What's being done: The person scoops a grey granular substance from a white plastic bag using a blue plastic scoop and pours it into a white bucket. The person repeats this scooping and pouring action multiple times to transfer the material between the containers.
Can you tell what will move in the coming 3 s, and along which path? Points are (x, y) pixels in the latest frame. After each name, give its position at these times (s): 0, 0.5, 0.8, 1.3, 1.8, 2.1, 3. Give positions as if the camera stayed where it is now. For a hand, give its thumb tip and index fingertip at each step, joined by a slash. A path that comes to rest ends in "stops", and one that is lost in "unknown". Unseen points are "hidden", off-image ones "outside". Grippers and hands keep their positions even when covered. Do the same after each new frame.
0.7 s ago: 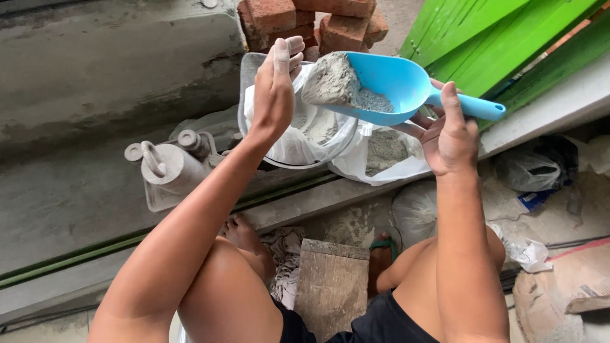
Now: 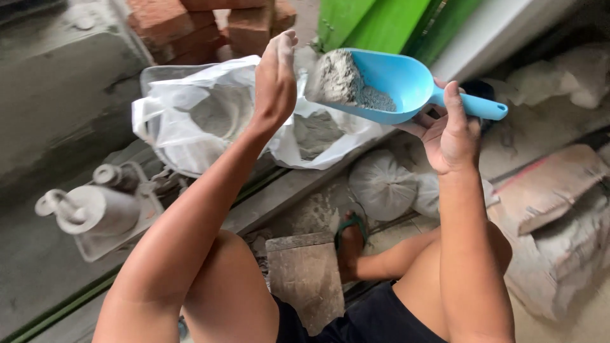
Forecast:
blue plastic scoop: (398, 89) (375, 136) (341, 126) (331, 111) (304, 52) (251, 104) (222, 115)
small white plastic bag of grey powder: (322, 138) (319, 135) (323, 126) (300, 138) (257, 144) stops
white plastic liner bag with pale powder: (205, 114) (205, 114) (205, 114) (205, 114) (205, 114) (192, 128) (174, 123)
left hand: (284, 40)/(294, 32) (295, 117)/(297, 101) (300, 127)/(303, 125) (286, 107)/(289, 97) (213, 119)/(181, 87) (158, 102)/(164, 107) (154, 79)/(149, 86)
right hand: (454, 86)/(434, 83) (406, 122)/(401, 123) (347, 122)/(349, 119) (332, 113)/(335, 92) (340, 57)/(350, 20) (262, 107)/(255, 79) (216, 118)/(216, 108)

